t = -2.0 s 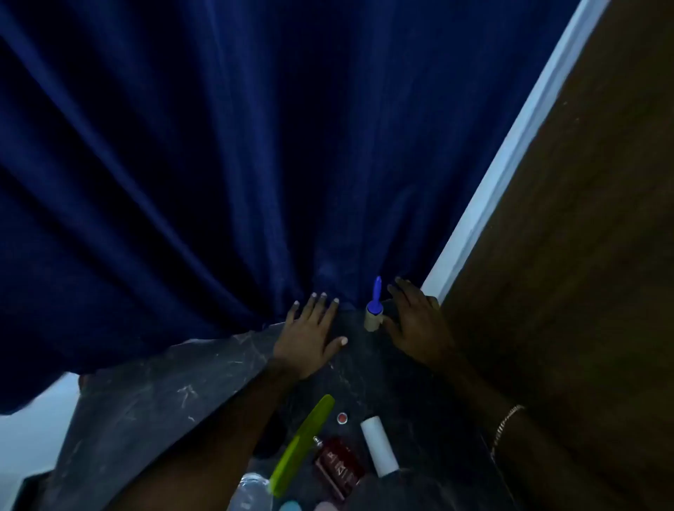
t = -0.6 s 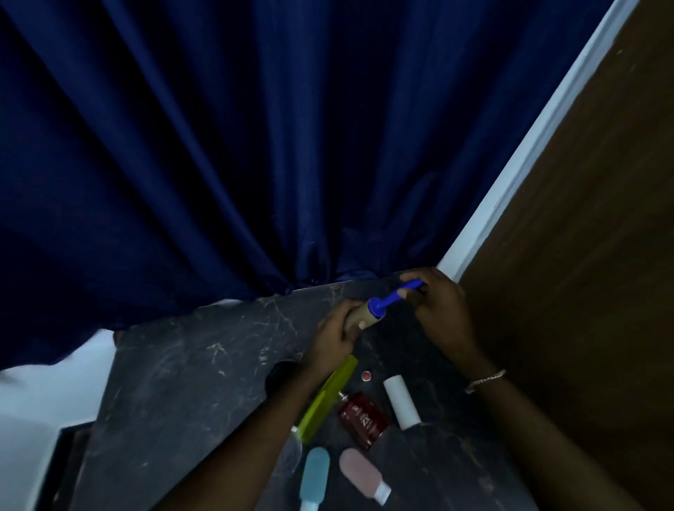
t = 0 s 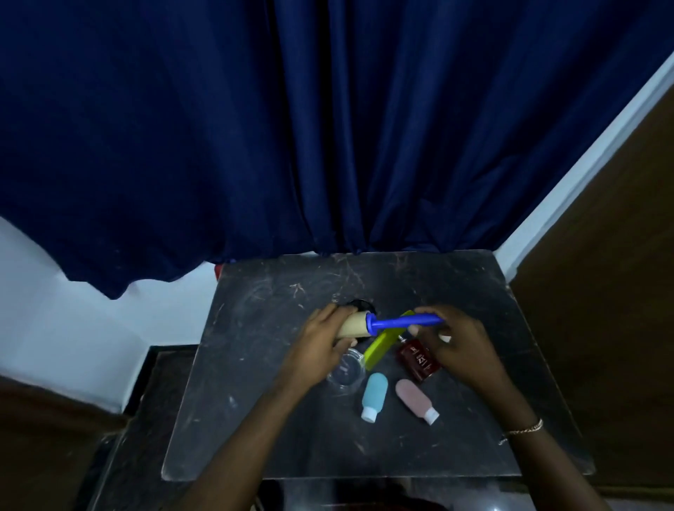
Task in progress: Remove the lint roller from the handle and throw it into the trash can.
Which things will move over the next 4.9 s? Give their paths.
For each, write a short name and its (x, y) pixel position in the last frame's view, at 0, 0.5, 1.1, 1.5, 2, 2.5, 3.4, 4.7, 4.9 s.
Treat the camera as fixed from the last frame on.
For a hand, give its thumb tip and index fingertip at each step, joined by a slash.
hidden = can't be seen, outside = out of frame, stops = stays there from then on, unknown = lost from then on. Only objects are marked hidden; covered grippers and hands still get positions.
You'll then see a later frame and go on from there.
blue lint roller handle: (379, 325) (334, 375) (314, 390) (324, 396) (373, 362) (303, 382) outside outside outside
used beige lint roll: (354, 326) (315, 373) (297, 389) (303, 395) (228, 390) (183, 423) outside outside outside
left hand: (354, 342)/(354, 310) (307, 388)/(315, 355) (284, 409)/(285, 377) (287, 420)/(289, 385) (226, 414)/(216, 386) (207, 433)/(179, 422) outside outside outside
right hand: (413, 329)/(415, 311) (333, 384)/(344, 374) (315, 400)/(322, 385) (329, 405)/(338, 396) (383, 378)/(399, 384) (314, 398)/(329, 404) outside outside outside

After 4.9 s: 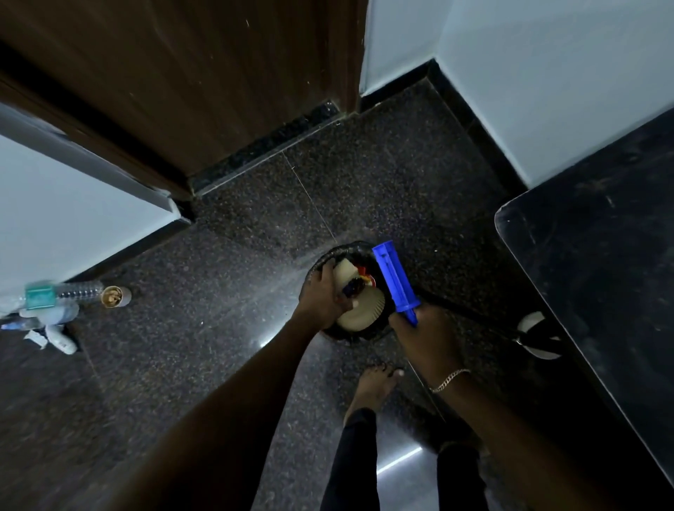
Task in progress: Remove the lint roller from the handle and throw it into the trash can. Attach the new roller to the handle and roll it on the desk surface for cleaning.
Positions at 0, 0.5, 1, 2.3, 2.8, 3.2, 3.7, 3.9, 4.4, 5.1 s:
blue lint roller handle: (402, 293) (414, 298) (501, 340) hidden hidden outside hidden hidden hidden hidden
left hand: (353, 304)/(331, 263) (350, 310)/(327, 268) (428, 358)/(392, 257) unknown
right hand: (393, 316)/(410, 334) (404, 323)/(419, 344) (478, 380)/(515, 422) unknown

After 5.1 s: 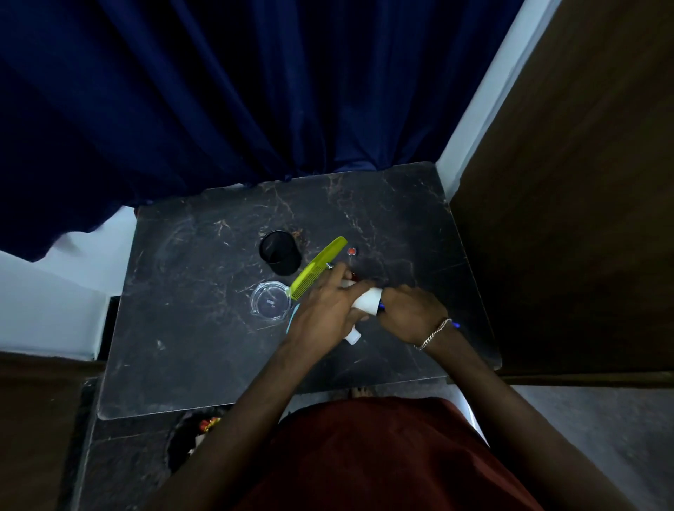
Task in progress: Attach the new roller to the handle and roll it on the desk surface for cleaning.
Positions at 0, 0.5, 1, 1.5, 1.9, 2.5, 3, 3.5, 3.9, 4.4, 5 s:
blue lint roller handle: (381, 306) (349, 312) (321, 324) (357, 292) (390, 236) (393, 208) (364, 221) (412, 202) (361, 219) (396, 201) (386, 207)
new white lint roll: (364, 299) (326, 299) (310, 292) (349, 261) (385, 214) (387, 193) (350, 211) (414, 187) (346, 209) (392, 185) (377, 194)
left hand: (366, 311)/(372, 283) (317, 318)/(327, 284) (284, 328)/(269, 272) (304, 302)/(286, 250) (336, 245)/(318, 205) (344, 231)/(325, 193) (339, 231)/(319, 192) (336, 228)/(314, 193) (331, 233)/(310, 199) (329, 227)/(310, 194) (331, 234)/(312, 202)
right hand: (380, 310)/(383, 300) (345, 320)/(359, 318) (329, 331)/(321, 339) (362, 302)/(355, 314) (395, 246)/(387, 253) (391, 215)/(403, 206) (369, 226)/(372, 215) (409, 209)/(424, 203) (369, 224)/(368, 211) (395, 210)/(407, 200) (392, 216)/(396, 203)

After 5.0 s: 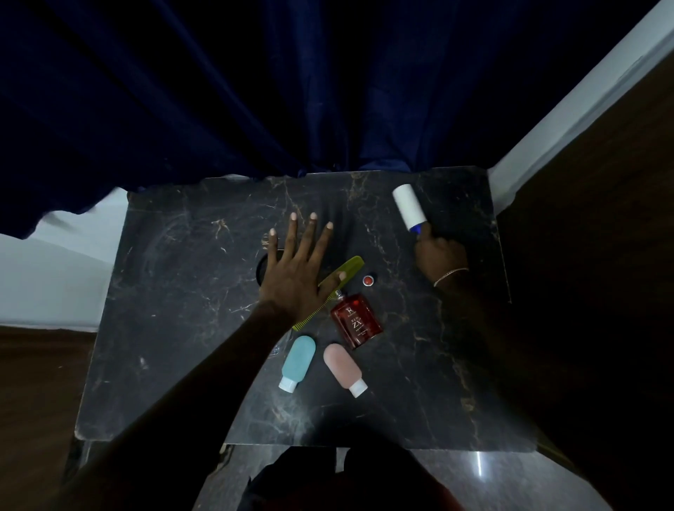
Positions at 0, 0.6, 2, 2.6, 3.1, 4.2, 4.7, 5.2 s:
blue lint roller handle: (418, 229) (402, 233) (419, 226) (463, 231) (369, 250) (424, 229) (389, 230) (436, 180)
new white lint roll: (409, 206) (393, 210) (417, 203) (469, 208) (353, 231) (419, 205) (372, 213) (416, 190)
left hand: (344, 271)/(325, 224) (345, 271)/(325, 225) (330, 275)/(310, 230) (325, 278)/(305, 235) (324, 281)/(306, 237) (331, 278)/(317, 236) (354, 249)/(357, 207) (420, 199)/(417, 180)
right hand: (424, 242)/(432, 225) (406, 243)/(414, 229) (416, 240)/(432, 225) (461, 244)/(480, 236) (375, 255)/(380, 245) (424, 240)/(435, 228) (396, 241)/(401, 242) (450, 172)/(457, 164)

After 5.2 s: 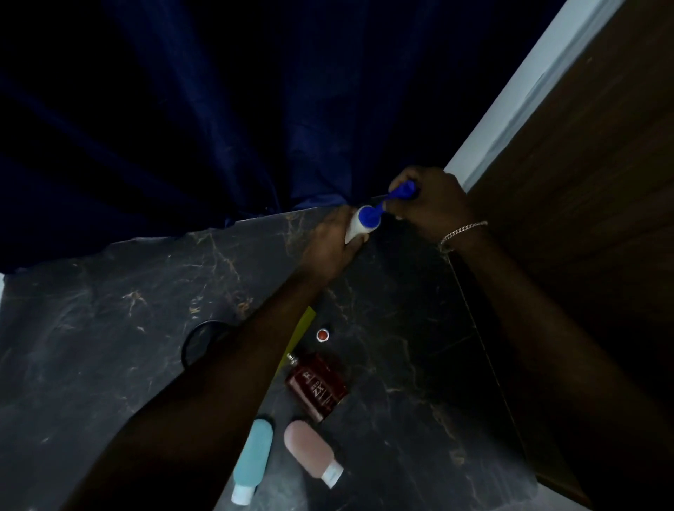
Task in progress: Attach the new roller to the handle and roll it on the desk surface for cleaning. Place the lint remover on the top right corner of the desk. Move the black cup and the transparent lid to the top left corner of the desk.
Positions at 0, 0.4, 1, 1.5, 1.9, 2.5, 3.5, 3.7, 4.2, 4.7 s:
blue lint roller handle: (375, 214) (366, 198) stops
black cup: (204, 345) (204, 345) (204, 345) (204, 345) (204, 345) (204, 345) (219, 345) (218, 349) (150, 359) (38, 342)
left hand: (363, 235)/(356, 215) (367, 221)/(355, 206) (363, 222)/(351, 210) (353, 234)/(331, 194) (331, 247)/(306, 200) (294, 323)/(268, 266) (218, 386)/(180, 345) (220, 389)/(186, 354) (144, 403)/(106, 364) (13, 384)/outside
right hand: (388, 205)/(394, 195) (365, 184)/(374, 178) (369, 190)/(371, 183) (365, 199)/(372, 189) (365, 221)/(388, 186) (340, 296)/(360, 241) (229, 376)/(229, 318) (232, 374)/(224, 323) (157, 391)/(143, 342) (28, 378)/(24, 329)

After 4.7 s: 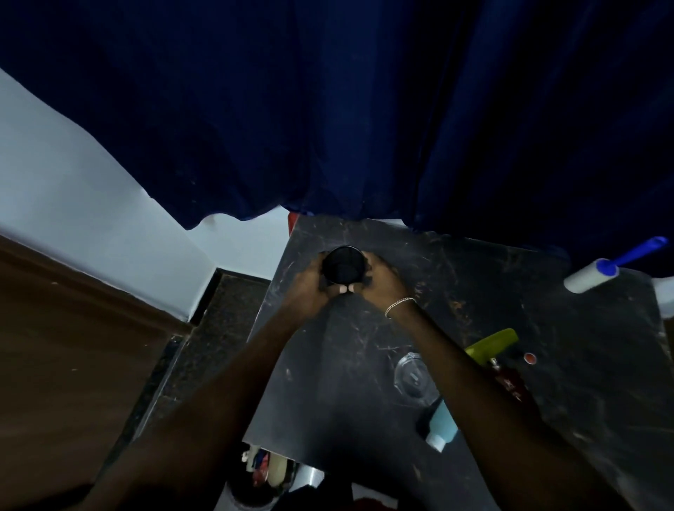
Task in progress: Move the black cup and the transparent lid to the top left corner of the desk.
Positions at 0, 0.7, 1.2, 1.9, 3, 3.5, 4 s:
black cup: (344, 268) (315, 235) stops
transparent round lid: (415, 377) (415, 377) (415, 377) (415, 377) (417, 376) (375, 348) (306, 303)
left hand: (344, 288)/(332, 253) (312, 249)/(302, 221) (310, 253)/(295, 220) (328, 332)/(317, 296) (402, 376)/(398, 370) (361, 352)/(356, 342) (294, 309)/(290, 302)
right hand: (353, 289)/(356, 258) (319, 248)/(325, 222) (322, 250)/(336, 221) (335, 338)/(353, 306) (444, 381)/(445, 370) (400, 350)/(399, 336) (326, 301)/(327, 291)

